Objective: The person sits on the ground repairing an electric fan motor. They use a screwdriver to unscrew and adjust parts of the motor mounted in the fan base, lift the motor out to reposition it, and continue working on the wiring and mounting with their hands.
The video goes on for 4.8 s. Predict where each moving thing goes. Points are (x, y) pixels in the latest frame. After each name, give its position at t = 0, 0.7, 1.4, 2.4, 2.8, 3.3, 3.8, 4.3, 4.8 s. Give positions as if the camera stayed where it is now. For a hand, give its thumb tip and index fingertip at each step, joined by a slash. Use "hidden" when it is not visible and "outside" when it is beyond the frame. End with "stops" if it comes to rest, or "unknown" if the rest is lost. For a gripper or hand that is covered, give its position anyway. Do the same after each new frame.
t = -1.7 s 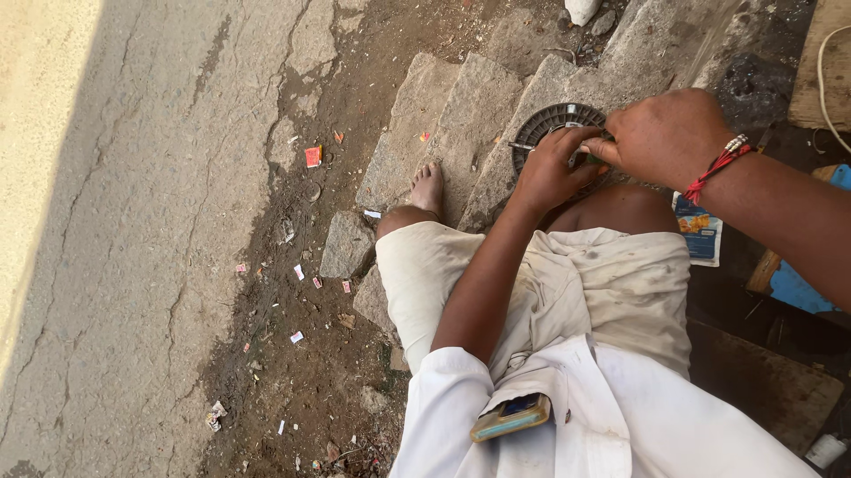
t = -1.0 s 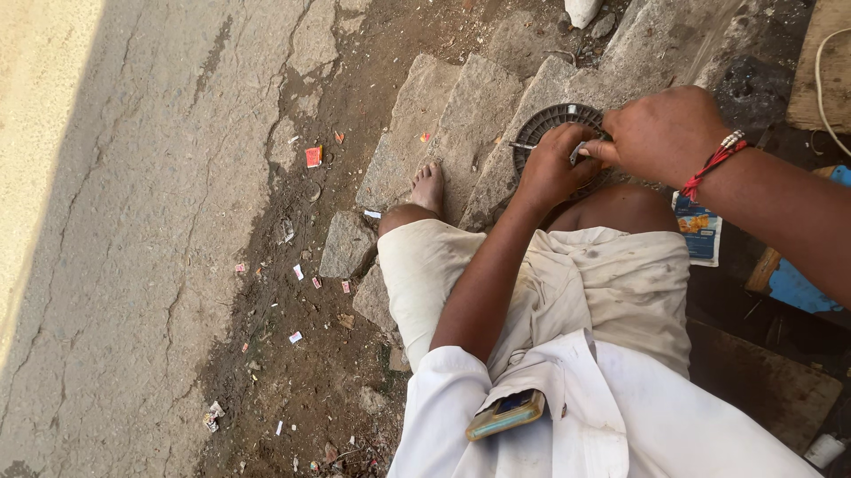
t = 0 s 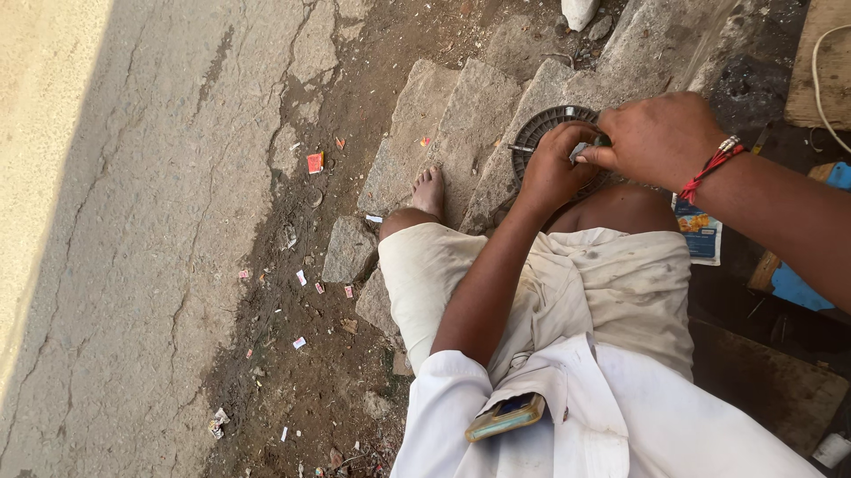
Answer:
right hand: (592, 159)/(614, 135) (595, 151)/(613, 129) (595, 157)/(612, 131) (596, 162)/(596, 135) (598, 163)/(605, 138) (597, 163)/(604, 143) (596, 159)/(612, 142) (597, 160)/(611, 141) (591, 164)/(617, 153)

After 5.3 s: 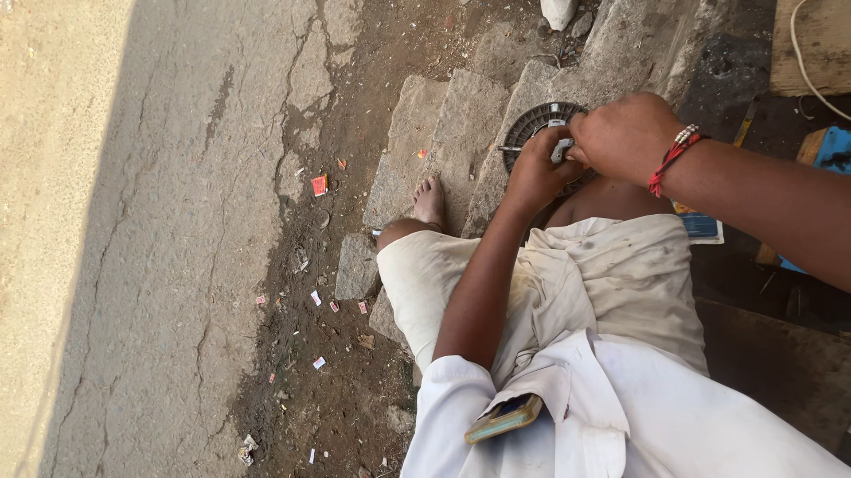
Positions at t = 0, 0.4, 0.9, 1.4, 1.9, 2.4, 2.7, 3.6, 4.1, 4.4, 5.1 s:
left hand: (580, 164)/(572, 134) (574, 172)/(561, 129) (556, 182)/(550, 137) (562, 166)/(544, 129) (558, 162)/(539, 127) (559, 163)/(542, 128) (559, 164)/(543, 129) (563, 169)/(538, 107) stops
right hand: (575, 158)/(591, 138) (584, 160)/(583, 143) (571, 158)/(590, 139) (605, 127)/(634, 110) (609, 130)/(624, 110) (604, 136)/(607, 116) (604, 137)/(601, 116) (600, 133)/(594, 128) (591, 134)/(593, 128) (577, 138)/(596, 125) (581, 142)/(579, 137)

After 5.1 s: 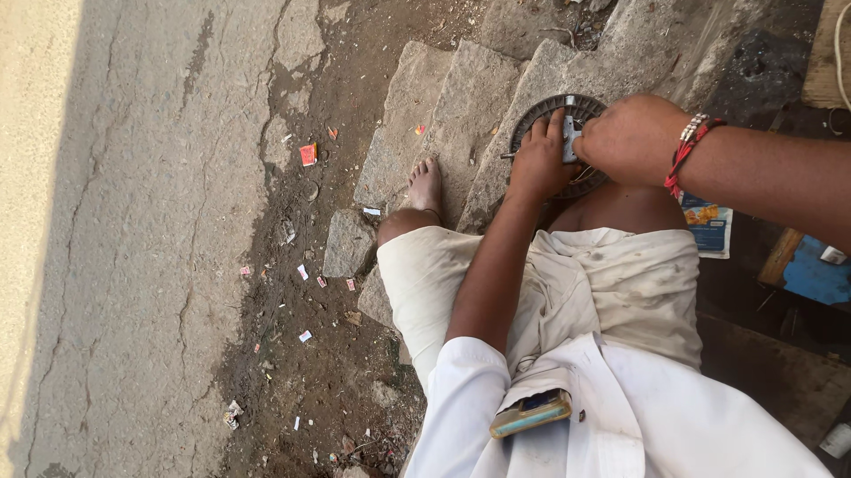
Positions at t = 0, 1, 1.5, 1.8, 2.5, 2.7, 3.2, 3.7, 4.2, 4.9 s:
right hand: (604, 158)/(602, 151) (608, 150)/(612, 144) (610, 150)/(603, 138) (615, 157)/(610, 147) (613, 152)/(605, 146) (612, 158)/(603, 152) (607, 155)/(597, 150) (609, 154)/(597, 149) (607, 161)/(600, 156) (609, 141)/(620, 129)

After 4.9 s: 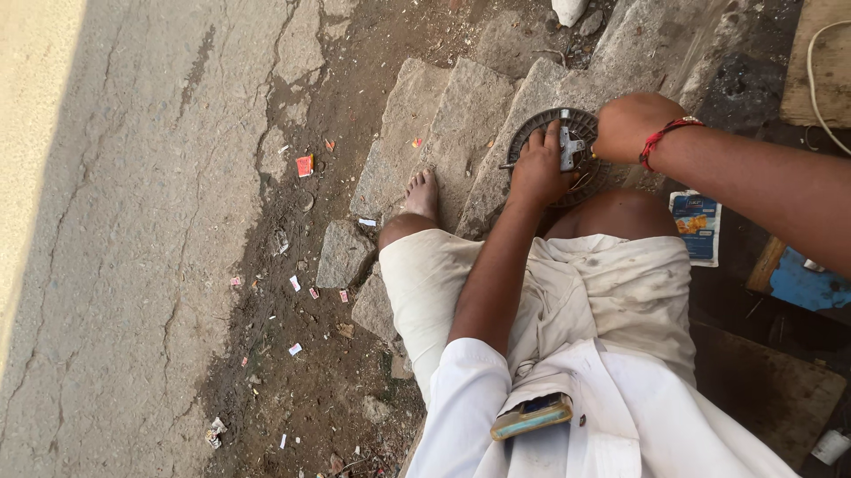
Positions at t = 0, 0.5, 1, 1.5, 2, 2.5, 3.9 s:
metal electric fan motor: (566, 150) (564, 150) (565, 150) (565, 152) (560, 147) (546, 144) (529, 211)
green-handled screwdriver: hidden hidden hidden (615, 153) (733, 221) (721, 242) (698, 275)
left hand: (576, 178)/(551, 118) (574, 175)/(551, 117) (577, 178)/(552, 117) (577, 179)/(552, 118) (577, 170)/(543, 117) (538, 145)/(513, 110) (473, 197)/(512, 184)
right hand: (606, 148)/(615, 137) (596, 170)/(593, 168) (611, 149)/(617, 143) (634, 160)/(640, 146) (745, 240)/(770, 236) (727, 251)/(743, 253) (693, 263)/(702, 270)

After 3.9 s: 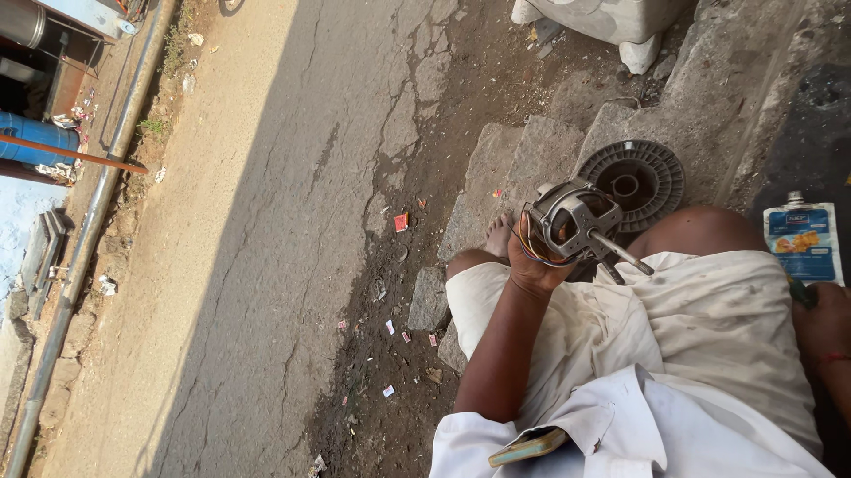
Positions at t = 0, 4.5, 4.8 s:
metal electric fan motor: (574, 220) (535, 190) (543, 186)
left hand: (522, 211)/(557, 198) (488, 196)/(532, 169) (515, 192)/(523, 175)
right hand: (789, 277)/(803, 284) (772, 237)/(784, 229) (771, 229)/(785, 220)

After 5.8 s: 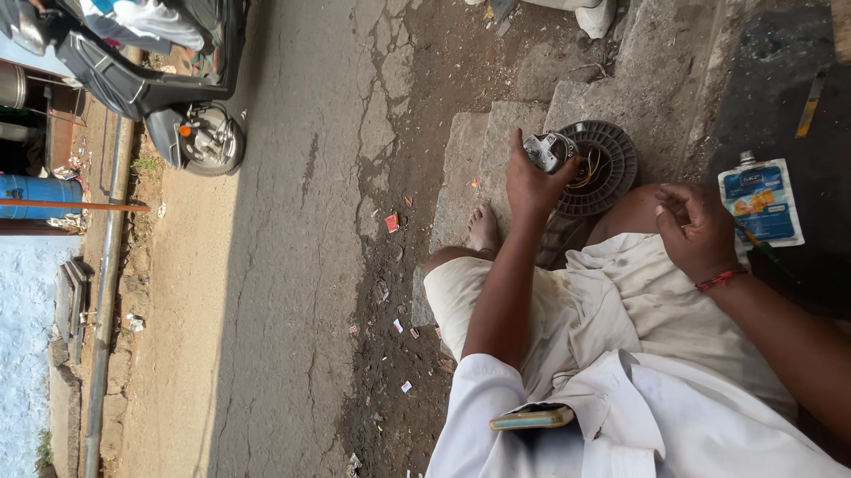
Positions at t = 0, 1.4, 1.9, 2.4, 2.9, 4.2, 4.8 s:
metal electric fan motor: (548, 154) (499, 187) (519, 202) (540, 202) (547, 208) (544, 216) (512, 175)
left hand: (576, 162)/(512, 131) (465, 203)/(487, 176) (498, 215)/(491, 173) (515, 232)/(504, 175) (534, 242)/(513, 176) (518, 251)/(513, 178) (503, 185)/(479, 160)
right hand: (658, 208)/(664, 187) (637, 213)/(646, 192) (552, 221)/(548, 171) (573, 212)/(579, 172) (586, 219)/(585, 176) (582, 229)/(588, 179) (661, 185)/(677, 149)

